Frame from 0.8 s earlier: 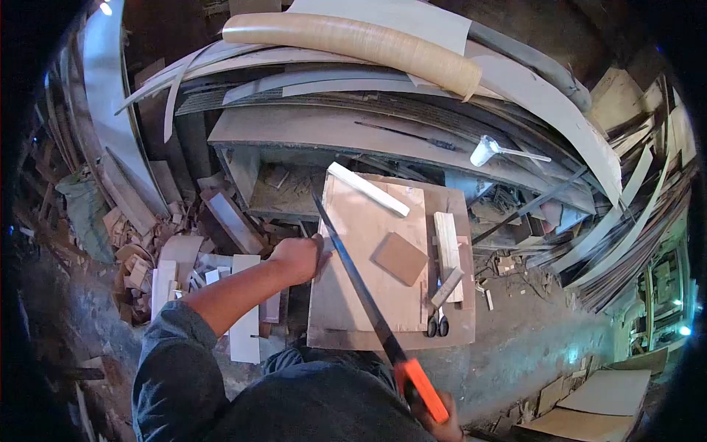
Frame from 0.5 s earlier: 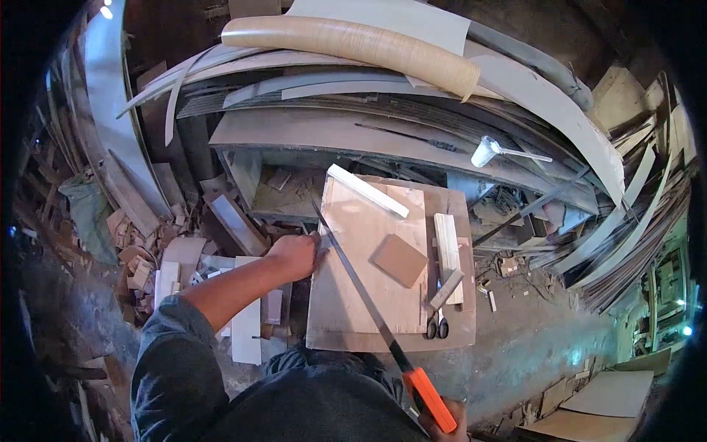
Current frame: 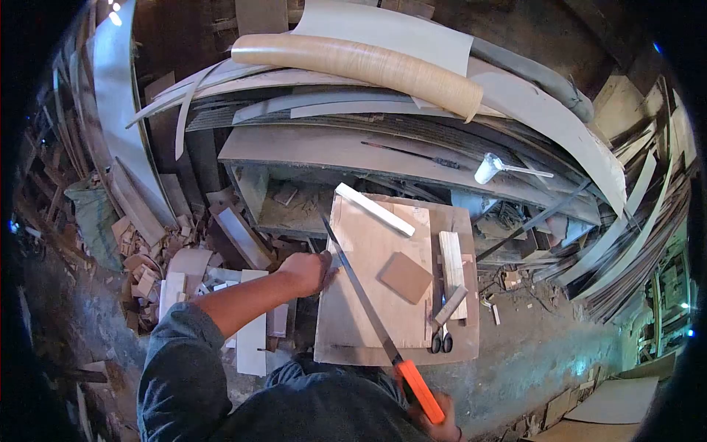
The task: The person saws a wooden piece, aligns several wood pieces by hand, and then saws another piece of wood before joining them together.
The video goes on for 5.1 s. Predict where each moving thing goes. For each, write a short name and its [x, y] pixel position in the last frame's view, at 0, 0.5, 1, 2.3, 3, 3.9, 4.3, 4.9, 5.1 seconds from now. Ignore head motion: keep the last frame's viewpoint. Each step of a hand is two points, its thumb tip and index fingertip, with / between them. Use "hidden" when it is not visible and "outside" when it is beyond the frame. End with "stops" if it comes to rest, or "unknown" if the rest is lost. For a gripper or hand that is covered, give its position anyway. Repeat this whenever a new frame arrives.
hand saw with orange handle: [381, 331] [349, 266] [388, 342] [400, 326] [352, 316] [354, 325] stops
short wooden strip: [333, 260] [333, 262] [332, 259] [331, 252] [313, 285] [342, 284] [348, 282] [384, 267] [385, 273]
small wooden block: hidden hidden hidden [376, 285] [376, 285] [376, 285] [378, 282] [418, 274] [415, 280]
left hand: [335, 271]/[322, 263] [335, 270]/[321, 263] [336, 269]/[321, 261] [331, 262]/[319, 253] [312, 296]/[326, 281] [346, 292]/[342, 282] [353, 291]/[348, 281] [381, 280]/[382, 257] [384, 286]/[388, 262]
right hand: [414, 413]/[415, 406] [366, 332]/[370, 331] outside/[445, 414] [432, 437]/[439, 431] [415, 384]/[412, 378] [409, 327]/[415, 304] [380, 292]/[384, 277] [409, 281]/[418, 267] [410, 286]/[416, 271]

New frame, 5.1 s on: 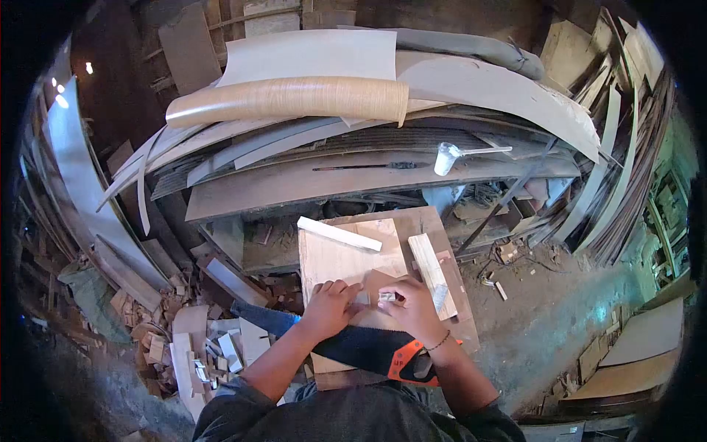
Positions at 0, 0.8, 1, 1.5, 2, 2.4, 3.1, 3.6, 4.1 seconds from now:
hand saw with orange handle: [349, 345] [349, 345] [349, 345] [349, 345] [349, 345] [355, 351] [366, 349] [373, 341] [367, 342]
short wooden strip: [358, 296] [362, 313] [372, 317] [366, 306] [356, 294] stops
small wooden block: [388, 296] [393, 310] [398, 322] [416, 303] [415, 313] [410, 319] hidden hidden hidden
left hand: [360, 308]/[359, 285] [378, 316]/[377, 297] [387, 323]/[392, 316] [378, 311]/[374, 297] [354, 308]/[348, 289] [355, 370]/[359, 328] [375, 372]/[368, 339] [390, 361]/[374, 328] [349, 282]/[339, 258]
right hand: [383, 304]/[384, 289] [387, 321]/[389, 301] [395, 331]/[400, 316] [411, 311]/[420, 300] [411, 320]/[408, 309] [422, 358]/[426, 332] [458, 344]/[470, 321] [459, 322]/[473, 296] [404, 290]/[406, 268]

